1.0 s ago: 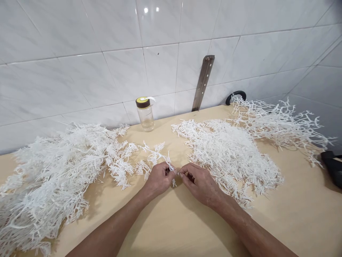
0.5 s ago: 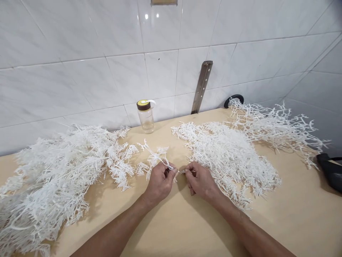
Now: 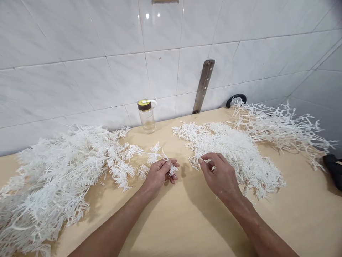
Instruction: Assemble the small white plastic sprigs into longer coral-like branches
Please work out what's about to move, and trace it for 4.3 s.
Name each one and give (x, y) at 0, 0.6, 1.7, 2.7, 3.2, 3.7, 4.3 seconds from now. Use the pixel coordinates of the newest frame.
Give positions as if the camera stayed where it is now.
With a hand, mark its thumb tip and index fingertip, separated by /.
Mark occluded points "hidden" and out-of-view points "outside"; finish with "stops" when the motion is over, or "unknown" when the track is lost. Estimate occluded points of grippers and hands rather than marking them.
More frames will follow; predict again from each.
left hand: (174, 160)/(177, 163) (178, 163)/(182, 169) (182, 170)/(182, 170) (187, 180)/(185, 169) (186, 175)/(184, 173) (179, 165)/(177, 177) (181, 168)/(177, 177)
right hand: (202, 161)/(202, 160) (181, 173)/(181, 174) (187, 169)/(185, 172) (187, 167)/(190, 176) (183, 170)/(187, 179) (186, 168)/(184, 169) (183, 173)/(180, 175)

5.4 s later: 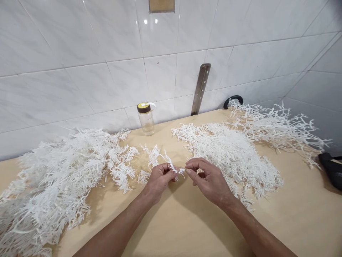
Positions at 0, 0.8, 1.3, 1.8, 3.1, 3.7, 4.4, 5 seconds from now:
right hand: (188, 170)/(186, 170) (188, 171)/(186, 172) (189, 172)/(187, 173) (189, 172)/(187, 174) (201, 163)/(198, 162) (183, 173)/(180, 170) (185, 169)/(184, 170) (184, 169)/(180, 173)

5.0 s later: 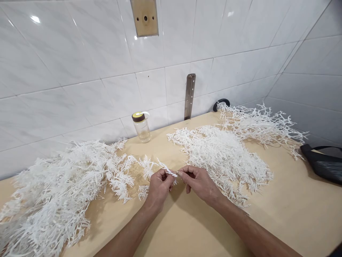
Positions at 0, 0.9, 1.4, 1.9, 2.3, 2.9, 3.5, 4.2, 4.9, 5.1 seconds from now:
left hand: (176, 174)/(175, 177) (175, 173)/(175, 177) (173, 175)/(175, 176) (174, 171)/(172, 175) (174, 167)/(176, 171) (175, 167)/(177, 172) (176, 173)/(175, 176) (176, 173)/(176, 178) (173, 174)/(174, 178) (172, 174)/(174, 177)
right hand: (179, 172)/(177, 176) (180, 175)/(180, 178) (180, 177)/(180, 181) (194, 168)/(195, 170) (179, 172)/(177, 171) (176, 174)/(175, 177) (175, 173)/(175, 178) (177, 172)/(178, 176) (176, 176)/(177, 179) (178, 176)/(178, 181)

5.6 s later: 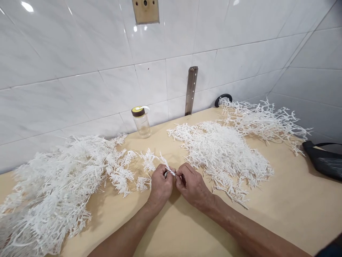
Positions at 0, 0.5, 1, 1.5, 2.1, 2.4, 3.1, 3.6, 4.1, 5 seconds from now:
white plastic coral-like branch: (161, 163) (156, 160) (161, 161) (163, 161) (164, 163) (164, 163) (163, 165) (160, 165) (162, 164) (163, 171)
left hand: (171, 170)/(173, 172) (168, 159)/(174, 163) (177, 163)/(183, 164) (181, 167)/(184, 163) (179, 174)/(178, 173) (180, 172)/(177, 173) (179, 175)/(176, 173) (178, 169)/(173, 176) (176, 168)/(173, 175) (180, 180)/(178, 184)
right hand: (179, 178)/(177, 183) (201, 158)/(201, 158) (181, 167)/(177, 165) (179, 168)/(179, 173) (180, 171)/(183, 177) (181, 170)/(182, 176) (179, 172)/(181, 178) (180, 174)/(181, 179) (177, 173)/(179, 175) (185, 170)/(186, 173)

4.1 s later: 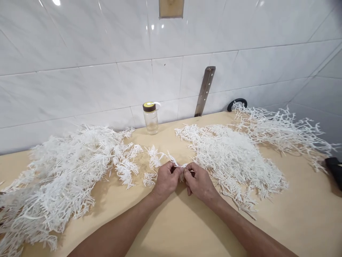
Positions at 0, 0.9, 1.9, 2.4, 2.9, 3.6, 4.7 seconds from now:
left hand: (183, 167)/(179, 173) (186, 178)/(184, 183) (186, 169)/(179, 176) (187, 169)/(180, 178) (188, 169)/(180, 176) (182, 169)/(178, 177) (184, 167)/(180, 174)
right hand: (183, 171)/(185, 174) (191, 170)/(192, 172) (185, 173)/(183, 176) (188, 171)/(189, 177) (186, 171)/(184, 175) (189, 173)/(188, 177) (183, 173)/(185, 183)

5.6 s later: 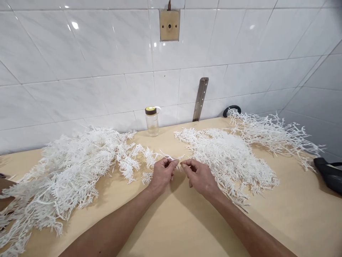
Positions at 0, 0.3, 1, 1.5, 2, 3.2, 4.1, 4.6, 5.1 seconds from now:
white plastic coral-like branch: (164, 158) (164, 158) (163, 156) (157, 155) (173, 166) (173, 158) (177, 159) (175, 163) (173, 165)
left hand: (180, 159)/(175, 166) (180, 160)/(176, 166) (178, 159)/(175, 164) (170, 155)/(169, 159) (185, 184)/(187, 188) (176, 158)/(171, 162) (181, 160)/(176, 163) (184, 167)/(181, 168) (183, 167)/(176, 171)
right hand: (184, 165)/(181, 166) (177, 168)/(177, 174) (195, 164)/(195, 167) (181, 176)/(171, 171) (190, 159)/(186, 163) (179, 169)/(178, 172) (194, 155)/(190, 159) (193, 155)/(195, 159) (189, 156)/(190, 163)

